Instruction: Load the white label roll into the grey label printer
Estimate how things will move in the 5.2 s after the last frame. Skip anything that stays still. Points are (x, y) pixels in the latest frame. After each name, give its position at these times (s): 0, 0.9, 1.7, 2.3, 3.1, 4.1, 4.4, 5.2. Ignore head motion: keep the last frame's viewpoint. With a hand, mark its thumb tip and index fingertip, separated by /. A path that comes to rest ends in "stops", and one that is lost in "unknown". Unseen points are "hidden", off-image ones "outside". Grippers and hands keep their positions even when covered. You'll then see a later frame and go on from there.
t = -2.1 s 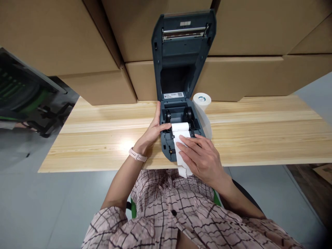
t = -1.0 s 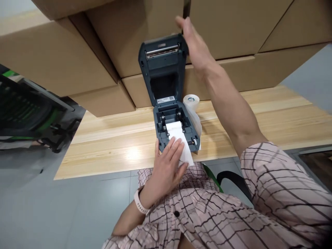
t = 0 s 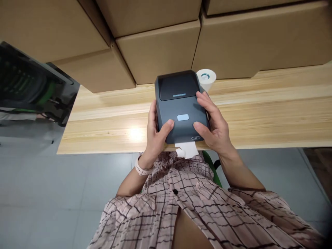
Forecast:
grey label printer with hinged lid: (180, 107) (179, 108) (176, 79) (173, 74) stops
small white paper roll: (187, 149) (187, 149) (187, 149) (178, 112) (226, 95) stops
large white label roll: (206, 79) (206, 79) (206, 79) (206, 79) (206, 79) (178, 100) (177, 104) (175, 101)
left hand: (172, 121)/(153, 98) (170, 157)/(168, 145) (170, 105)/(158, 85) (169, 107)/(155, 85) (165, 107)/(152, 85) (163, 109)/(153, 85) (164, 109)/(155, 84) (165, 109)/(157, 85)
right hand: (194, 124)/(197, 97) (180, 131)/(179, 121) outside (172, 108)/(171, 109) (226, 101)/(219, 81) (178, 114)/(170, 99) (170, 117)/(169, 103) (178, 152)/(167, 126)

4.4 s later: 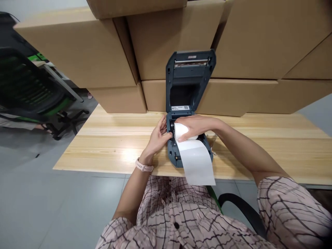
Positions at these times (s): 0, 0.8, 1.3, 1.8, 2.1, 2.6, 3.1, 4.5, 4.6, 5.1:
grey label printer with hinged lid: (182, 108) (182, 108) (182, 108) (182, 108) (182, 108) (187, 110) (187, 133) (191, 134) stops
large white label roll: (185, 131) (185, 128) (185, 129) (185, 129) (186, 129) (188, 130) (196, 177) (197, 181) stops
left hand: (173, 134)/(166, 113) (174, 133)/(168, 114) (174, 133)/(169, 114) (175, 136)/(174, 120) (197, 174)/(201, 153) (192, 184)/(205, 172) (178, 150)/(165, 130) (184, 176)/(180, 191) (172, 168)/(173, 182) (177, 165)/(167, 144)
right hand: (178, 141)/(177, 129) (187, 176)/(176, 149) (182, 186)/(178, 154) (185, 187)/(178, 158) (221, 115)/(216, 109) (241, 59)/(208, 71) (210, 157)/(193, 151) (203, 153)/(190, 145) (197, 148)/(188, 147) (214, 158)/(213, 139)

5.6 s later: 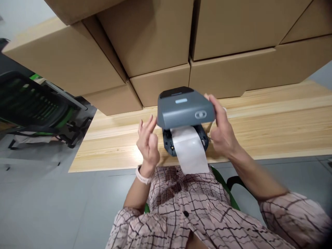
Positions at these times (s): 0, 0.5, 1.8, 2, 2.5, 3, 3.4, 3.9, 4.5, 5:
grey label printer with hinged lid: (184, 116) (176, 97) stops
small white paper roll: (224, 111) (224, 111) (224, 111) (224, 111) (218, 112) (204, 128) (176, 127) (176, 127) (179, 127) (181, 127)
large white label roll: (185, 136) (185, 136) (216, 89) (200, 99) (200, 103) stops
left hand: (154, 134)/(156, 118) (172, 123)/(162, 110) (167, 128)/(164, 110) (167, 128)/(164, 112) (167, 128)/(163, 110) (167, 129)/(165, 111) (167, 128)/(165, 111) (170, 126)/(166, 111) (173, 123)/(167, 111) (202, 165)/(199, 140)
right hand: (211, 127)/(207, 94) (181, 48)/(191, 12) (210, 102)/(206, 64) (197, 107)/(195, 84) (220, 116)/(212, 106) (204, 131)/(191, 117) (178, 133)/(169, 122) (184, 152)/(179, 143) (180, 158)/(178, 144) (222, 78)/(207, 77)

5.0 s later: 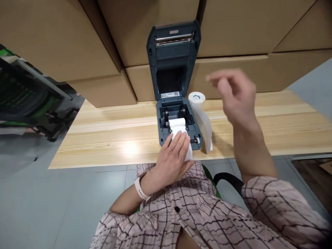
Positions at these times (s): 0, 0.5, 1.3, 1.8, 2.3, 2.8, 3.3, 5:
grey label printer with hinged lid: (173, 93) (179, 109) (178, 121) (179, 123) (179, 123) (175, 99) (171, 94) (171, 94)
small white paper roll: (177, 124) (179, 124) (179, 124) (185, 159) (187, 160) (187, 160) (176, 121) (209, 115)
large white label roll: (197, 102) (197, 102) (197, 102) (197, 102) (197, 102) (197, 102) (197, 102) (214, 86)
left hand: (195, 162)/(194, 138) (166, 171)/(171, 160) (164, 146)/(156, 134) (191, 154)/(187, 168) (149, 136)/(154, 139) (164, 114)/(158, 104) (168, 122)/(160, 105) (164, 123)/(156, 100)
right hand: (224, 77)/(208, 75) (222, 80)/(187, 80) (193, 132)/(199, 110) (194, 131)/(187, 119) (190, 135)/(181, 128) (191, 76)/(200, 16) (171, 114)/(169, 113) (201, 94)/(188, 95)

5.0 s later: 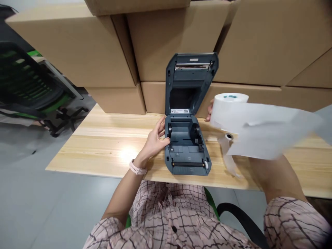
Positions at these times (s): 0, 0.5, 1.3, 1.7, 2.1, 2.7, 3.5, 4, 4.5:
grey label printer with hinged lid: (183, 112) (183, 112) (183, 112) (183, 112) (183, 112) (187, 111) (186, 139) (186, 138) (189, 140)
large white label roll: (229, 111) (183, 130) (182, 133) (183, 133) (183, 133) (184, 133) (192, 188) (192, 188) (195, 192)
left hand: (172, 139)/(165, 114) (170, 140)/(166, 114) (171, 139)/(170, 117) (173, 139)/(172, 117) (203, 179)/(196, 146) (201, 209)/(209, 182) (176, 153)/(164, 131) (174, 178)/(171, 179) (186, 188)/(175, 206)
right hand: (215, 117)/(199, 113) (178, 141)/(176, 130) (187, 174)/(178, 154) (179, 181)/(178, 156) (214, 153)/(205, 143) (249, 37)/(208, 57) (201, 156)/(208, 131) (201, 157)/(213, 133) (199, 158)/(194, 144)

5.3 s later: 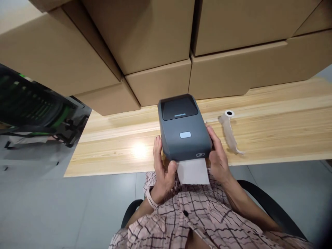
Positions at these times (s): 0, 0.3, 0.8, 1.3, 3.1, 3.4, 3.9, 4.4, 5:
grey label printer with hinged lid: (183, 127) (183, 116) (176, 98) stops
small white paper roll: (227, 118) (227, 118) (227, 118) (227, 118) (178, 131) (175, 133) (176, 132) (178, 132) (181, 135)
large white label roll: (193, 172) (193, 172) (193, 172) (177, 122) (205, 101) stops
left hand: (173, 162)/(159, 141) (144, 124)/(152, 114) (168, 125)/(158, 112) (165, 130)/(158, 111) (165, 130)/(161, 110) (165, 130)/(161, 110) (168, 128)/(161, 111) (169, 123)/(161, 110) (193, 173)/(196, 156)
right hand: (211, 154)/(208, 129) (211, 132)/(211, 82) (174, 55)/(197, 4) (175, 131)/(163, 104) (178, 134)/(171, 127) (179, 143)/(168, 125) (182, 161)/(171, 145) (181, 161)/(176, 148) (202, 5)/(184, 18)

